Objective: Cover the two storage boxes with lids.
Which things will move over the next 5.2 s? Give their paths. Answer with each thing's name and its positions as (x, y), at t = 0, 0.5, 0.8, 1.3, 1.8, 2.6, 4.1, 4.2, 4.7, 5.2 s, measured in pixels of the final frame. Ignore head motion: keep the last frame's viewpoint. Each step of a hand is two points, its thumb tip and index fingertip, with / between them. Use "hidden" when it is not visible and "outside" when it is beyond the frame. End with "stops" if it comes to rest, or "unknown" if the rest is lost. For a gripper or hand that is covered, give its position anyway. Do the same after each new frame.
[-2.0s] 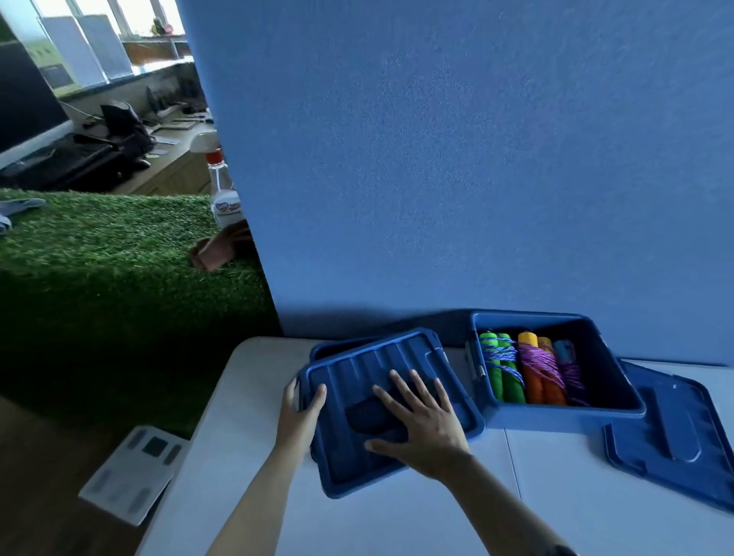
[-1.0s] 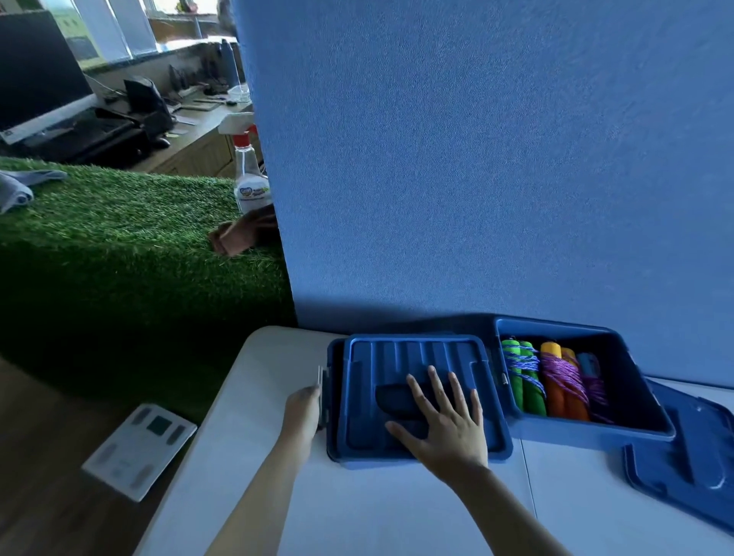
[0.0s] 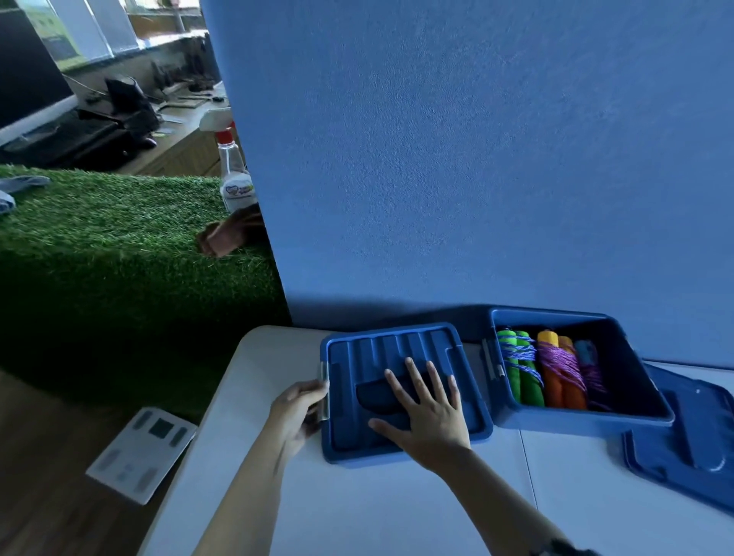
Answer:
blue ribbed box lid: (401, 390) (393, 394) (387, 394) (390, 394) (385, 394) (408, 354) stops
blue ribbed box lid: (690, 436) (690, 436) (690, 436) (690, 436) (690, 436) (690, 436) outside outside outside (605, 397)
blue storage box: (401, 405) (393, 406) (391, 407) (392, 409) (385, 406) (408, 372) stops
blue storage box with jump ropes: (572, 373) (572, 373) (572, 373) (572, 373) (572, 373) (572, 373) (578, 378) (582, 382) (595, 397) (580, 402)
left hand: (330, 390)/(329, 388) (320, 376)/(303, 367) (432, 395)/(439, 366) (438, 393)/(438, 364) (434, 419)/(428, 394) (514, 391)/(488, 371) (583, 405)/(565, 402) (591, 409)/(565, 405) (613, 431)/(561, 412) (588, 404)/(547, 362)
right hand: (374, 420)/(389, 365) (402, 406)/(402, 386) (447, 404)/(475, 394) (470, 397)/(467, 413) (465, 413)/(461, 411) (635, 434)/(644, 411) outside outside outside (704, 377)/(700, 350)

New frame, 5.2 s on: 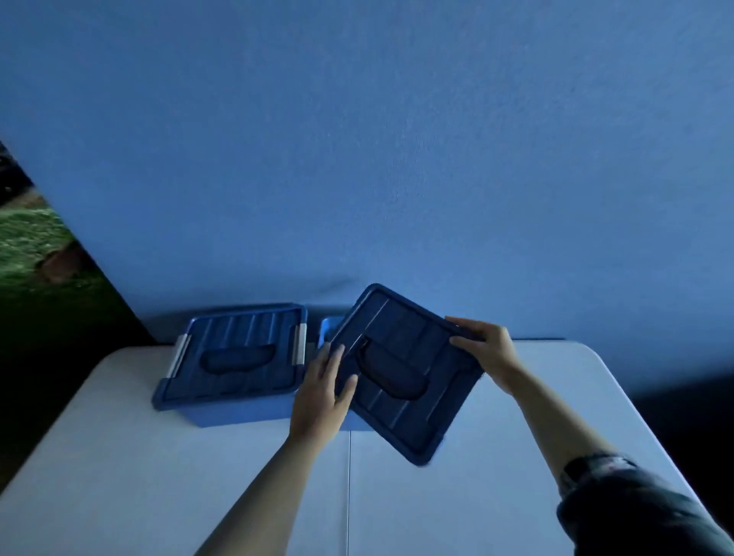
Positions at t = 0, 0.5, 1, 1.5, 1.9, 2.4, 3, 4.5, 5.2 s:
blue storage box with jump ropes: (365, 384) (365, 384) (389, 374) (401, 391) (404, 389) (404, 391) (409, 390) (402, 392) (405, 394)
left hand: (354, 376)/(341, 346) (372, 382)/(366, 374) (341, 378)/(326, 376) (330, 396)/(330, 401) (333, 396)/(331, 396) (333, 396)/(344, 392) (334, 379)/(338, 386) (344, 385)/(340, 387) (352, 375)/(335, 373)
right hand: (450, 342)/(445, 320) (407, 360)/(419, 347) (403, 368)/(406, 335) (380, 401)/(404, 350) (373, 414)/(381, 364) (375, 451)/(369, 386) (384, 452)/(379, 389) (374, 462)/(365, 397) (366, 438)/(363, 395)

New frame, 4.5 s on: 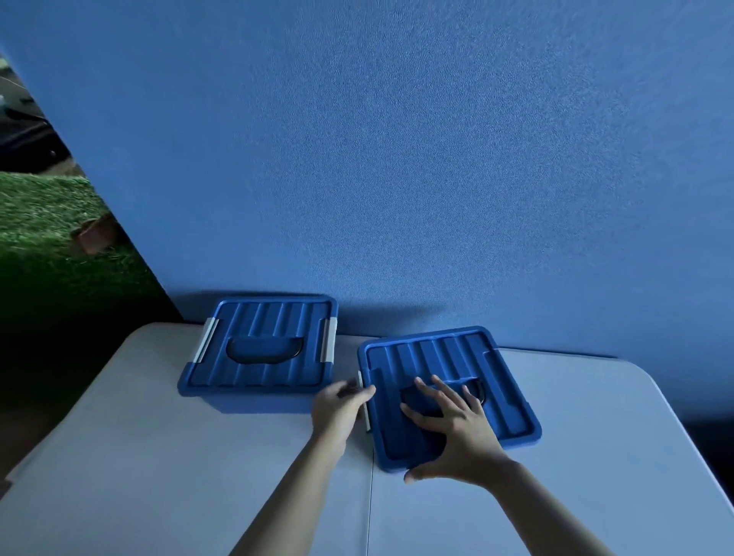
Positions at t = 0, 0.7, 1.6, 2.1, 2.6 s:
blue ribbed box lid: (444, 395) (445, 397) (432, 397) (428, 397) (405, 357)
blue storage box with jump ropes: (439, 406) (441, 407) (431, 410) (428, 409) (404, 372)
left hand: (375, 390)/(370, 391) (384, 381)/(365, 374) (456, 407)/(452, 373) (450, 424)/(440, 397) (326, 358)/(306, 339)
right hand: (405, 481)/(398, 406) (399, 455)/(396, 404) (469, 420)/(511, 406) (459, 429)/(491, 416) (423, 382)/(463, 359)

